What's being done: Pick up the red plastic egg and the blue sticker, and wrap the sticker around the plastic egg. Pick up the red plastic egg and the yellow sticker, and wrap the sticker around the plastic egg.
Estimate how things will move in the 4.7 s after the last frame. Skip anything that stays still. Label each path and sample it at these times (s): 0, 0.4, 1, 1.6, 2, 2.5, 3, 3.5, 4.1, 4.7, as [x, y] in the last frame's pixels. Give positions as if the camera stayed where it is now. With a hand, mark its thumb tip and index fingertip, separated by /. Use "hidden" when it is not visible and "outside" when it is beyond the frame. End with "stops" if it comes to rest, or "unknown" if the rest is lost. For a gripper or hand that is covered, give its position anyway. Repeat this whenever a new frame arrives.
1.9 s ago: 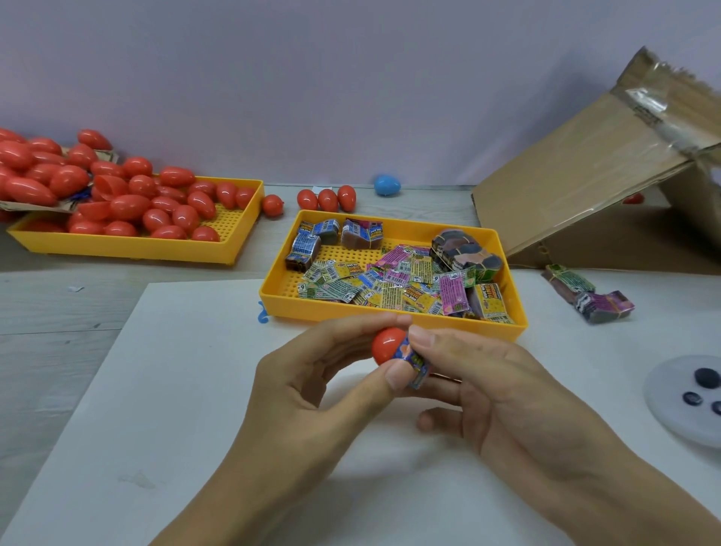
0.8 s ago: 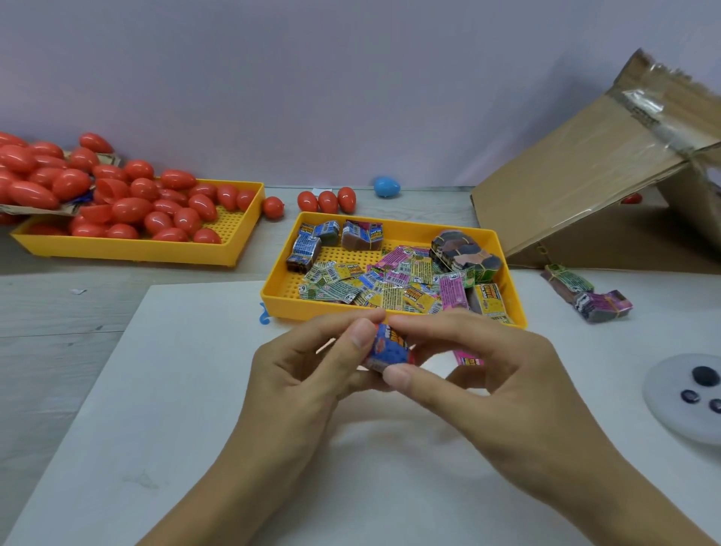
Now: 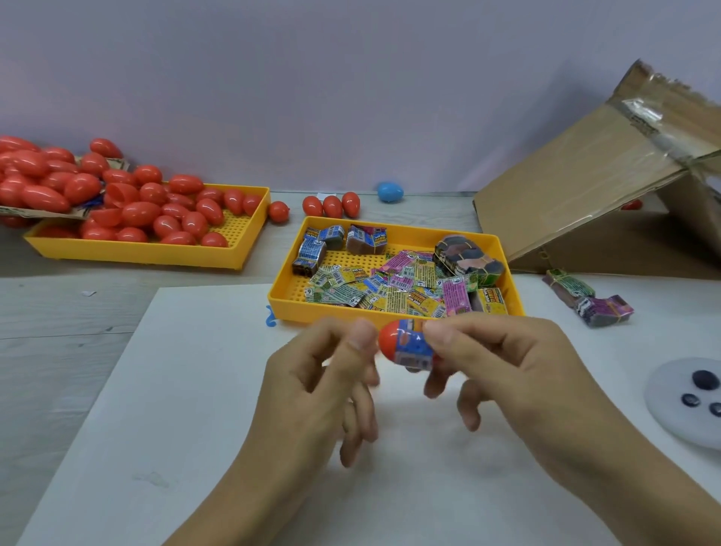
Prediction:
red plastic egg: [403, 342] [393, 339] [659, 89] outside hidden hidden hidden hidden hidden hidden
blue sticker: [413, 344] [399, 340] [665, 82] outside hidden hidden hidden hidden hidden hidden
red plastic egg: [214, 241] [214, 241] [214, 241] [214, 241] [214, 241] [262, 242] [344, 243] [364, 341] [374, 325] [381, 329]
left hand: [380, 335]/[384, 358] [382, 340]/[391, 373] [320, 311]/[384, 369] [320, 303]/[384, 368] [316, 288]/[349, 330] [225, 237]/[223, 235] [343, 230]/[328, 187] [339, 313]/[368, 318] [389, 348]/[379, 297] [386, 342]/[385, 298]
right hand: [429, 332]/[406, 342] [428, 351]/[415, 302] [680, 86]/[709, 47] [483, 278]/[490, 249] [377, 338]/[381, 323] [364, 342]/[368, 322] [380, 322]/[387, 286] [384, 353]/[362, 315] [393, 303]/[392, 352] [403, 300]/[387, 356]

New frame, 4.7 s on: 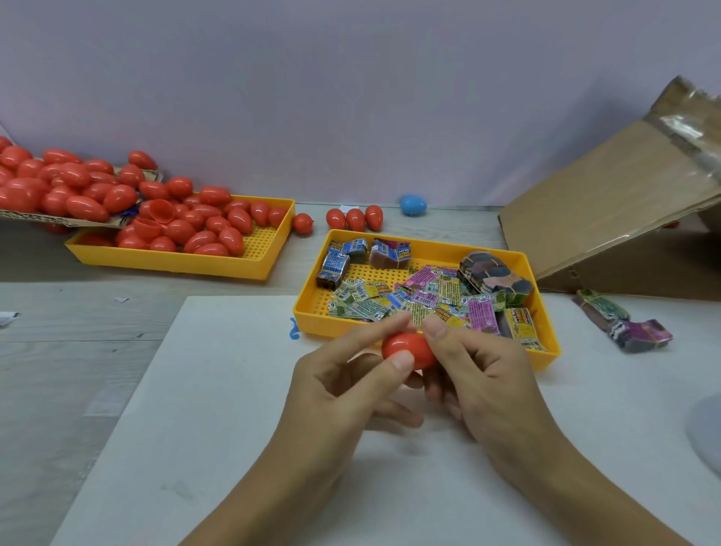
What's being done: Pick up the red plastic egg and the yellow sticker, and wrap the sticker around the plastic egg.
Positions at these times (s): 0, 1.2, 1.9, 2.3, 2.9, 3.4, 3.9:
red plastic egg: [409, 350] [402, 347] [363, 320] [373, 331] [373, 329] stops
yellow sticker: hidden hidden [437, 322] [422, 327] [404, 331] [390, 355] [378, 361]
left hand: [415, 364]/[412, 317] [406, 356]/[400, 322] [354, 323]/[365, 309] [370, 322]/[375, 307] [385, 339]/[403, 338] [387, 346]/[391, 363] [367, 347]/[373, 374]
right hand: [431, 321]/[414, 377] [425, 320]/[415, 341] [430, 337]/[438, 333] [424, 339]/[436, 296] [399, 355]/[422, 297] [405, 368]/[386, 318] [387, 387]/[373, 327]

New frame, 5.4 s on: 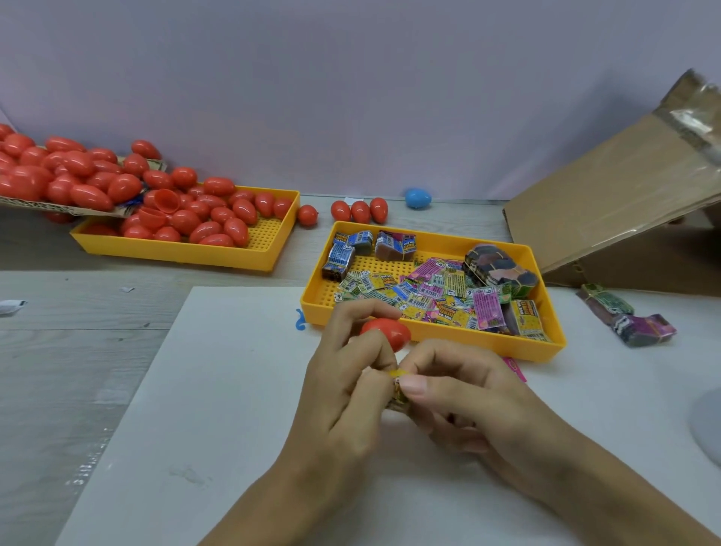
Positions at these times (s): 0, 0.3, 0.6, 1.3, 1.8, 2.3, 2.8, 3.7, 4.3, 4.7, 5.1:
yellow sticker: [398, 390] [430, 363] [428, 356] [427, 333] [427, 335] [429, 335] [427, 336] [420, 336] stops
left hand: [382, 370]/[380, 392] [398, 349]/[434, 353] [403, 329]/[398, 275] [401, 346]/[399, 297] [393, 352]/[411, 319] [406, 356]/[397, 311] [415, 357]/[407, 326] [408, 361]/[409, 316] [404, 356]/[416, 321] [403, 351]/[410, 322] [404, 345]/[395, 315]
right hand: [409, 388]/[412, 408] [432, 359]/[435, 384] [436, 353]/[436, 382] [429, 334]/[428, 340] [426, 337]/[431, 340] [434, 337]/[430, 337] [433, 339]/[431, 339] [428, 345]/[424, 345] [424, 349]/[419, 347] [414, 349]/[417, 354] [461, 317]/[422, 342]

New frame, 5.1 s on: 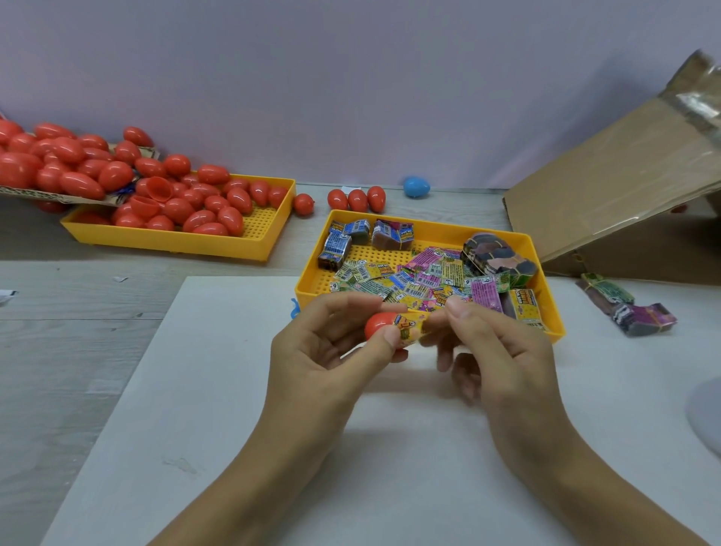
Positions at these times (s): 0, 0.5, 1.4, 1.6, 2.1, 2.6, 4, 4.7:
red plastic egg: [386, 328] [385, 320] [422, 337] [424, 340] [423, 337] [433, 349] [403, 349] [416, 346]
yellow sticker: [410, 326] [411, 321] [442, 347] [445, 348] [441, 352] [444, 358] [412, 352] [428, 346]
left hand: [399, 334]/[389, 304] [390, 329]/[387, 296] [429, 361]/[423, 300] [424, 363]/[423, 294] [423, 362]/[414, 290] [426, 365]/[436, 319] [414, 371]/[422, 327] [409, 369]/[407, 300]
right hand: [457, 305]/[418, 331] [462, 307]/[435, 312] [446, 326]/[414, 325] [433, 333]/[414, 328] [448, 327]/[420, 321] [449, 329]/[415, 323] [416, 342]/[409, 334] [439, 339]/[419, 332]

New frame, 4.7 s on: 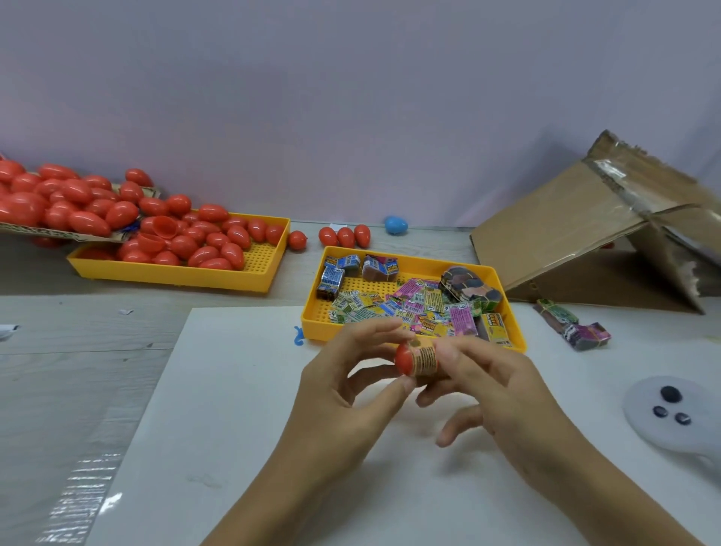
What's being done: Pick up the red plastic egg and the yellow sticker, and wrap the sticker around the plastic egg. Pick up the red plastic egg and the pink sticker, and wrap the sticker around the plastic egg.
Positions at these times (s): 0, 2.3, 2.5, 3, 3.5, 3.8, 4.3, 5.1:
red plastic egg: [232, 256] [245, 216] [329, 269] [407, 352] [399, 357] [405, 354] [398, 353] [396, 350]
left hand: [408, 380]/[407, 322] [254, 230]/[235, 213] [345, 295]/[335, 259] [387, 375]/[405, 320] [409, 367]/[405, 340] [401, 380]/[397, 318] [396, 373]/[398, 338] [402, 358]/[395, 337]
right hand: [434, 352]/[416, 348] [431, 350]/[402, 367] [431, 350]/[401, 360] [424, 356]/[404, 338] [417, 361]/[397, 338] [414, 361]/[403, 343] [423, 357]/[408, 333] [413, 376]/[410, 337]

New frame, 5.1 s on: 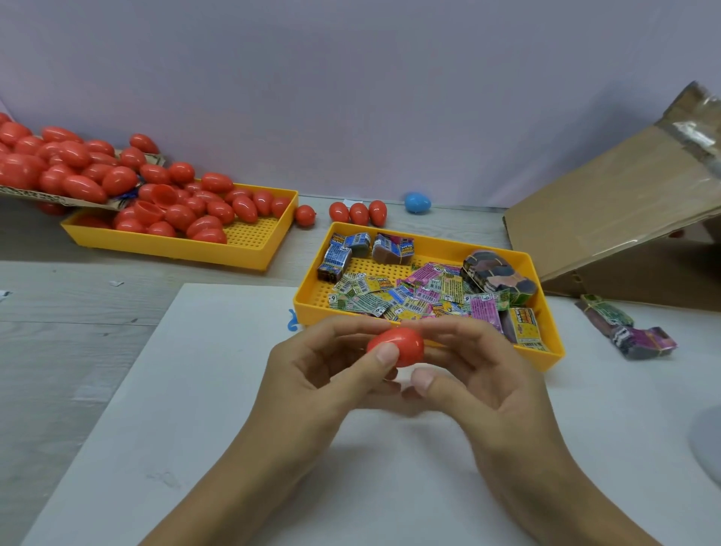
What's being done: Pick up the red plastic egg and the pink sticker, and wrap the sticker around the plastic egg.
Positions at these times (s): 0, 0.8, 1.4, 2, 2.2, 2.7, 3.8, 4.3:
red plastic egg: [397, 347] [396, 346] [386, 347] [362, 343] [353, 354] [354, 352] [362, 353] [364, 339]
pink sticker stack: [484, 312] [484, 312] [484, 312] [484, 312] [484, 312] [483, 312] hidden [494, 324]
left hand: [400, 359]/[396, 332] [386, 351]/[395, 334] [376, 348]/[381, 323] [342, 304]/[382, 326] [331, 298]/[376, 347] [345, 301]/[377, 352] [357, 309]/[371, 351] [352, 314]/[376, 322]
right hand: [414, 380]/[413, 333] [398, 381]/[423, 363] [396, 389]/[405, 367] [430, 351]/[449, 310] [425, 355]/[438, 328] [477, 312]/[504, 326] [443, 342]/[459, 347] [485, 334]/[458, 324]

